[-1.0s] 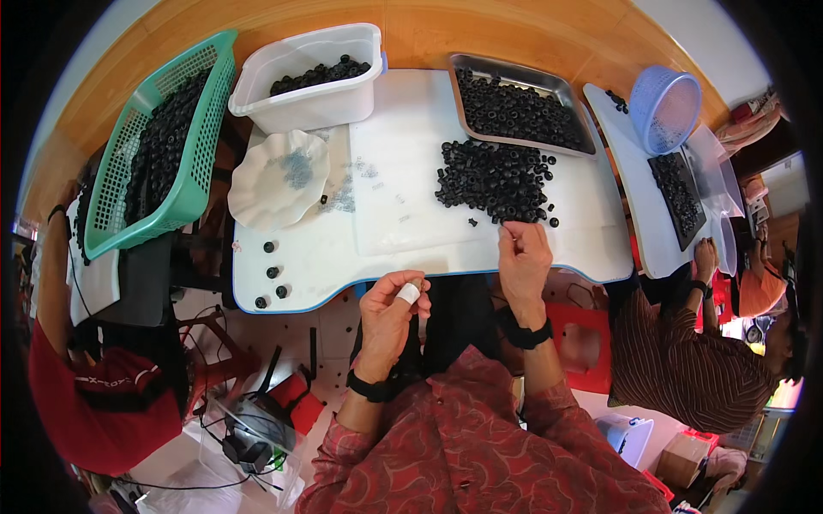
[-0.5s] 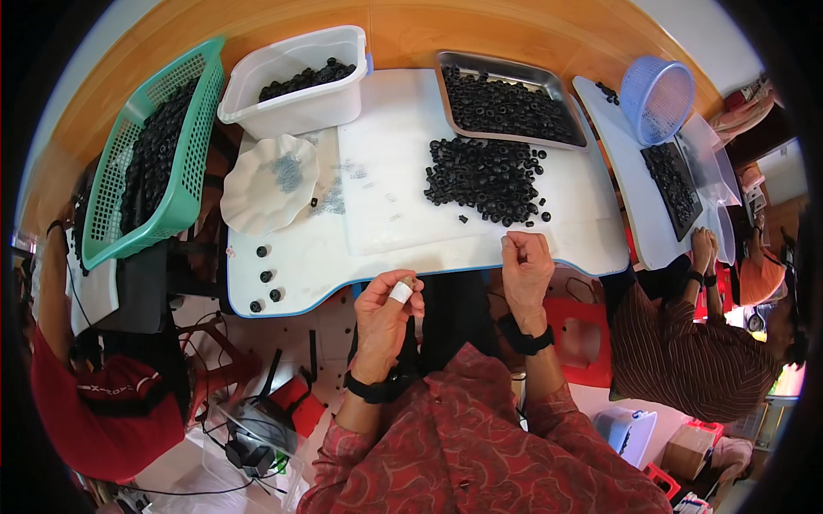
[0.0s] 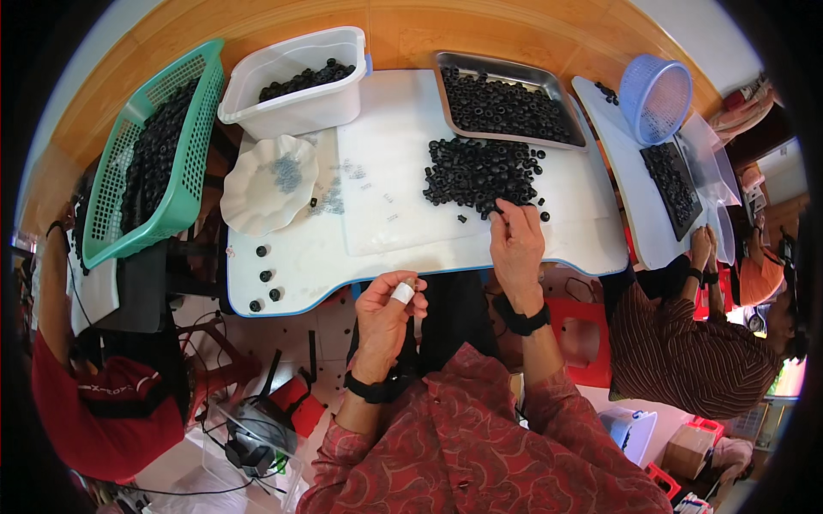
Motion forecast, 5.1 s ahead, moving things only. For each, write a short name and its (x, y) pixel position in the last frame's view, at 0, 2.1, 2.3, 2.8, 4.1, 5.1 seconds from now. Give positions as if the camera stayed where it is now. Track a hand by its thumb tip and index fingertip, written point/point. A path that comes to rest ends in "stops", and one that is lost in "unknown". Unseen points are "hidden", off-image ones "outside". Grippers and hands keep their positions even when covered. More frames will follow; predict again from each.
black round plastic cap: (496, 209) (425, 280) (423, 280) (421, 277) (414, 288) (413, 292)
right hand: (497, 217)/(500, 206) (428, 287)/(429, 270) (428, 286)/(426, 272) (427, 285)/(427, 267) (422, 295)/(419, 272) (421, 300)/(419, 278)

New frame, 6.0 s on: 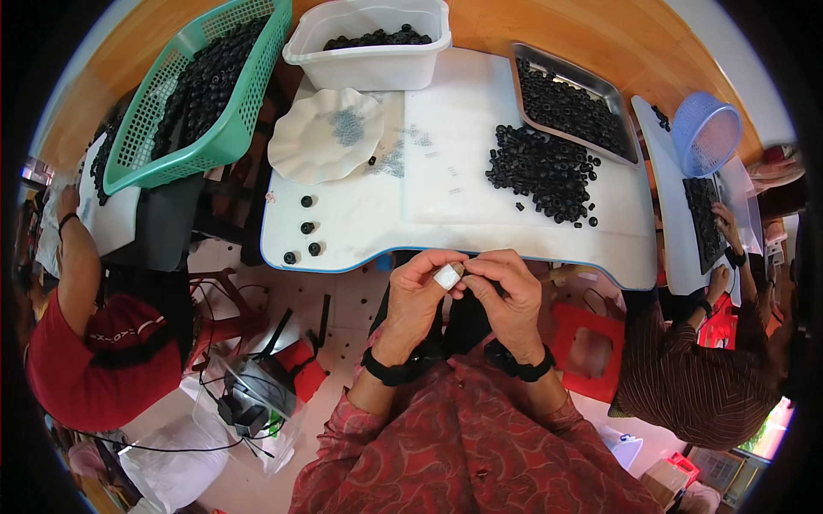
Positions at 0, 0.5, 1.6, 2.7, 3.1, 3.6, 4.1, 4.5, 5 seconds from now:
small black plastic insert: (519, 206) (519, 206) (519, 206) (521, 207) (512, 215) (469, 258) (465, 263) stops
right hand: (472, 276)/(471, 263) (475, 277)/(479, 268) (475, 280)/(476, 271) (527, 218)/(528, 208) (518, 220)/(518, 210) (479, 261)/(476, 249) (475, 269)/(474, 256) stops

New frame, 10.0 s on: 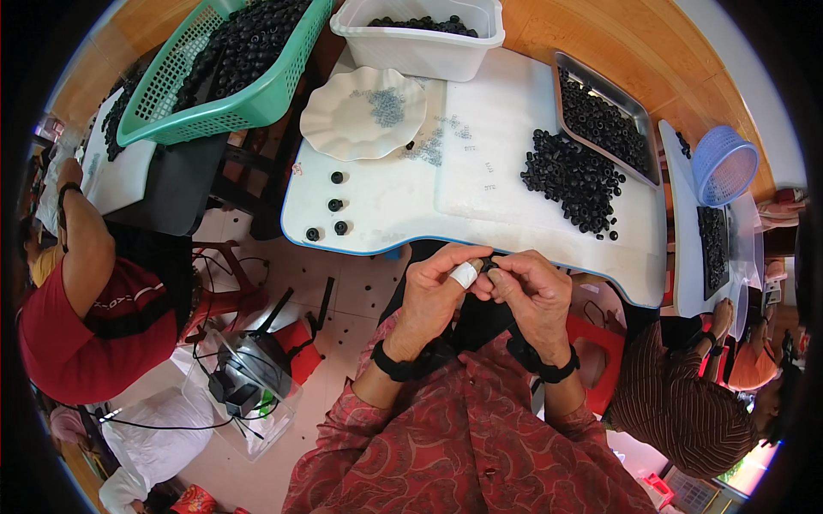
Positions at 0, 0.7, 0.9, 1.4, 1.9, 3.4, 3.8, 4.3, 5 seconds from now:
black round plastic cap: (485, 265) (482, 272) (482, 273) (482, 282) (477, 275) hidden hidden hidden hidden
small black plastic insert: (492, 266) (489, 274) (489, 275) (488, 282) (482, 276) (485, 250) (487, 251) (483, 250) (513, 229)
left hand: (473, 268)/(486, 251) (473, 275)/(485, 258) (473, 275)/(485, 261) (471, 287)/(485, 272) (468, 279)/(481, 263) (433, 237)/(439, 220) (383, 221)/(385, 197) (415, 261)/(421, 245) (451, 263)/(463, 247)
right hand: (496, 274)/(497, 262) (497, 278)/(492, 272) (495, 278)/(492, 273) (493, 282)/(492, 282) (488, 276)/(487, 275) (492, 250)/(484, 248) (492, 253)/(487, 248) (490, 251)/(488, 246) (514, 238)/(516, 227)

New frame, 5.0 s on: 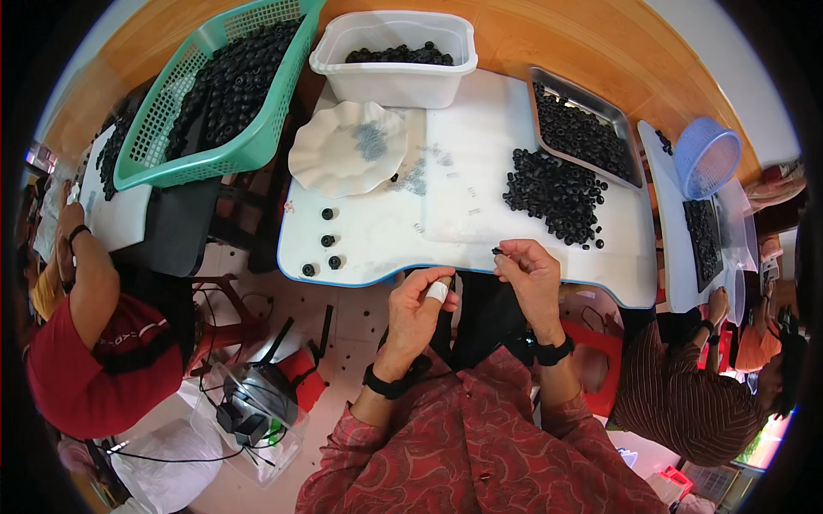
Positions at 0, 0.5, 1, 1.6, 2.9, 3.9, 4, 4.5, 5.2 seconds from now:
black round plastic cap: hidden hidden (463, 276) (448, 279) (436, 267) (440, 275) stops
small black plastic insert: (496, 251) (514, 223) hidden hidden (510, 224) stops
left hand: (441, 287)/(451, 271) (445, 284)/(454, 267) (452, 275)/(443, 238) (438, 278)/(416, 237) (423, 268)/(434, 254) (431, 277)/(441, 263) stops
right hand: (499, 258)/(500, 247) (516, 233)/(521, 216) (512, 227)/(512, 217) (483, 217)/(482, 211) (456, 267)/(458, 260) (451, 275)/(455, 270) stops

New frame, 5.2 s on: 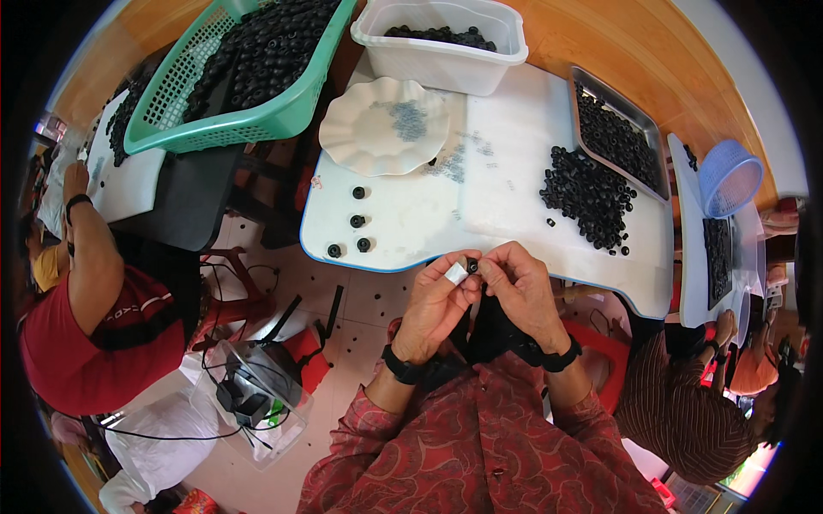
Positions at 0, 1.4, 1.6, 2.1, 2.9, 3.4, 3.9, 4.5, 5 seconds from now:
black round plastic cap: (472, 266) (486, 270) (490, 269) (489, 270) (484, 266) (485, 266) (487, 268) (487, 270) (483, 274)
small black plastic insert: (550, 222) (536, 239) (514, 260) (505, 266) (497, 268) (495, 268) (495, 270) (494, 273) hidden
left hand: (462, 266)/(473, 252) (477, 271)/(489, 259) (480, 270)/(493, 257) (480, 271)/(494, 258) (474, 266)/(487, 254) (474, 265)/(486, 253) (478, 270)/(486, 254) (476, 270)/(486, 258) (472, 276)/(482, 262)
right hand: (484, 265)/(485, 265) (536, 246)/(539, 237) (515, 266)/(512, 254) (506, 272)/(505, 260) (499, 273)/(499, 266) (499, 274)/(499, 264) (501, 275)/(502, 265) (502, 278)/(502, 267) (493, 282)/(493, 269)

